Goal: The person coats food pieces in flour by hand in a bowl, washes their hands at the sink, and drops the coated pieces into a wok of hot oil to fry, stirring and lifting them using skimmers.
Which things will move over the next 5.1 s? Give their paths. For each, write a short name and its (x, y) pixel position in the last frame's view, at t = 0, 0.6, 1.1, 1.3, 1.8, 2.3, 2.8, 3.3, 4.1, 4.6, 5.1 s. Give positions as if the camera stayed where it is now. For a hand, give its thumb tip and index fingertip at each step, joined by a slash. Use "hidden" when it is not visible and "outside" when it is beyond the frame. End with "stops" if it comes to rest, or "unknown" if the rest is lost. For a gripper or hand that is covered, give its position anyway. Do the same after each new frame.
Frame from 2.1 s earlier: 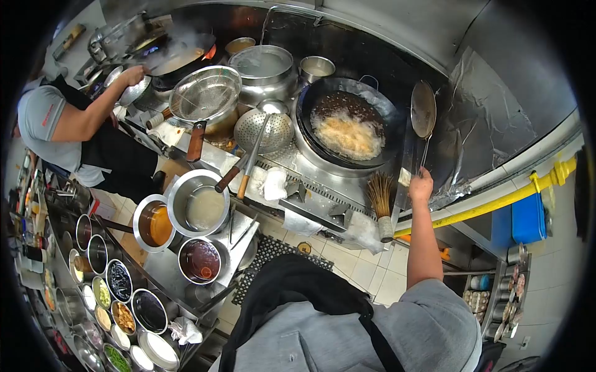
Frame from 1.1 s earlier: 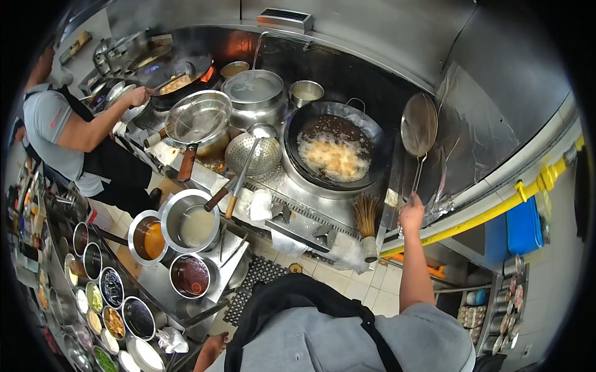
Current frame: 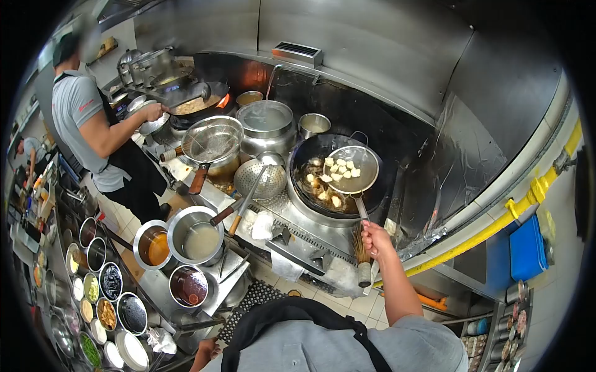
long-handled fine mesh skimmer: (352, 171) (377, 163) (348, 160) (336, 158) (360, 159) (403, 182) (358, 151) (344, 152) (419, 166) (378, 170) (337, 173)
left hand: (218, 339)/(218, 341) (222, 340)/(225, 342) (220, 342)/(218, 341) (219, 339)/(217, 337) (223, 334)/(220, 329) (223, 338)/(222, 331) (222, 336)/(221, 331) (223, 336)/(221, 331) (226, 334)/(223, 328) (228, 336)/(228, 329) (229, 338)/(231, 334)
right hand: (365, 227)/(364, 222) (384, 219)/(385, 210) (354, 202)/(354, 199) (357, 210)/(356, 205) (372, 227)/(372, 219) (406, 222)/(409, 216) (364, 211)/(365, 203) (350, 211)/(349, 205) (408, 225)/(408, 219) (376, 222)/(376, 215) (342, 213)/(343, 212)

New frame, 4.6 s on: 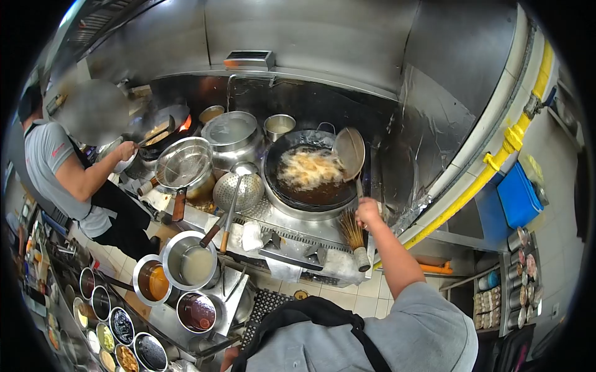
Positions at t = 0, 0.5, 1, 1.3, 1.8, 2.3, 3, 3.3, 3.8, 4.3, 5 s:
long-handled fine mesh skimmer: (349, 155) (310, 168) (315, 160) (317, 167) (325, 165) hidden hidden hidden hidden hidden hidden
left hand: (248, 351)/(245, 344) (248, 353)/(250, 349) (247, 350)/(250, 353) (250, 349)/(253, 354) outside unknown
right hand: (360, 206)/(358, 199) (324, 205)/(325, 205) (360, 214)/(356, 204) (369, 221)/(364, 212) (357, 204)/(359, 193) unknown

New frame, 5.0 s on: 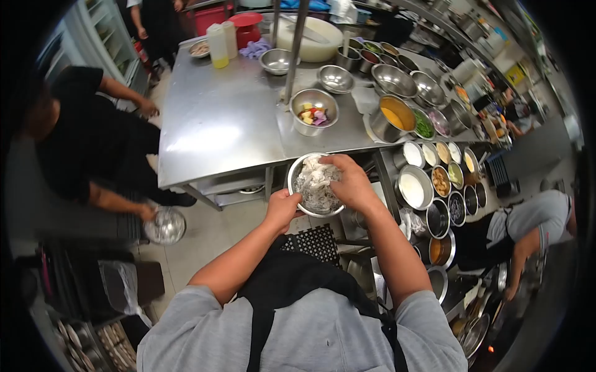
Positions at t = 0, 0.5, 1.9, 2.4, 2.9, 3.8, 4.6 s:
steel bowl of floured food pieces: (319, 184) (291, 215) (226, 191) (220, 148) hidden hidden hidden
left hand: (302, 199)/(305, 195) (281, 227)/(285, 222) (223, 199)/(229, 195) (222, 156)/(217, 147) (349, 269)/(339, 266) (288, 341)/(288, 336) outside/(273, 369)
right hand: (330, 184)/(325, 162) (288, 218)/(284, 192) (255, 174)/(255, 154) (391, 318)/(392, 315) outside outside outside

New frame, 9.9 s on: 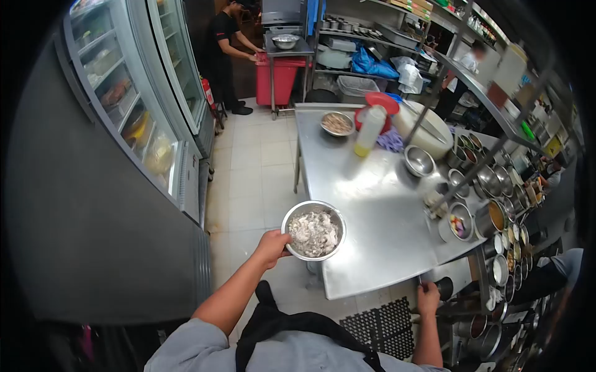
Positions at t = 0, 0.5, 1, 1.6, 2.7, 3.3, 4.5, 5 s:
steel bowl of floured food pieces: (313, 231) (226, 169) (215, 125) (205, 101) (223, 70) (221, 74) (238, 64) (259, 56)
metal flour scoop: hidden hidden hidden hidden hidden (255, 59) (257, 60) (256, 46)
left hand: (292, 239)/(296, 236) (218, 181)/(222, 181) (203, 139)/(206, 140) (196, 113)/(198, 113) (215, 79)/(215, 79) (213, 81)/(213, 82) (231, 71)/(232, 71) (254, 62)/(253, 63)
right hand: (419, 288)/(424, 282) (366, 298)/(368, 301) (306, 132)/(313, 132) (280, 89)/(285, 89) (276, 81)/(278, 82) (256, 63)/(257, 64) (260, 63)/(260, 64) (258, 59)/(259, 57)

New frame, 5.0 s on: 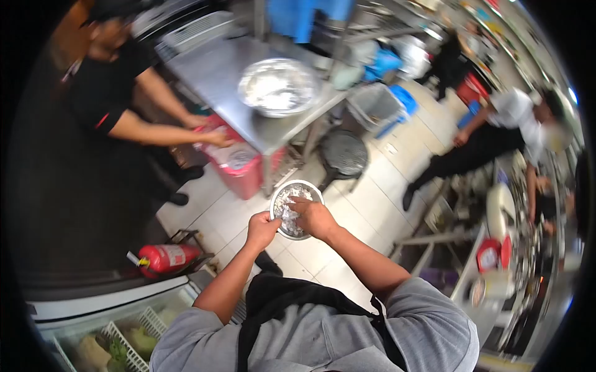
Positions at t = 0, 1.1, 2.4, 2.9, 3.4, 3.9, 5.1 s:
long-handled fine mesh skimmer: hidden hidden (516, 335) (516, 335) (516, 335) (516, 335) (524, 323)
steel bowl of floured food pieces: (296, 209) outside (486, 370) (500, 353) (509, 348) (517, 336) (509, 351)
left hand: (279, 220)/(279, 224) outside (485, 367)/(485, 368) (498, 352)/(498, 353) (507, 347)/(507, 347) (516, 333)/(515, 334) (526, 321)/(525, 322)
right hand: (299, 220)/(291, 205) outside outside/(491, 368) (498, 353)/(503, 350) (507, 351)/(512, 345) (519, 339)/(521, 337) (508, 356)/(507, 355)

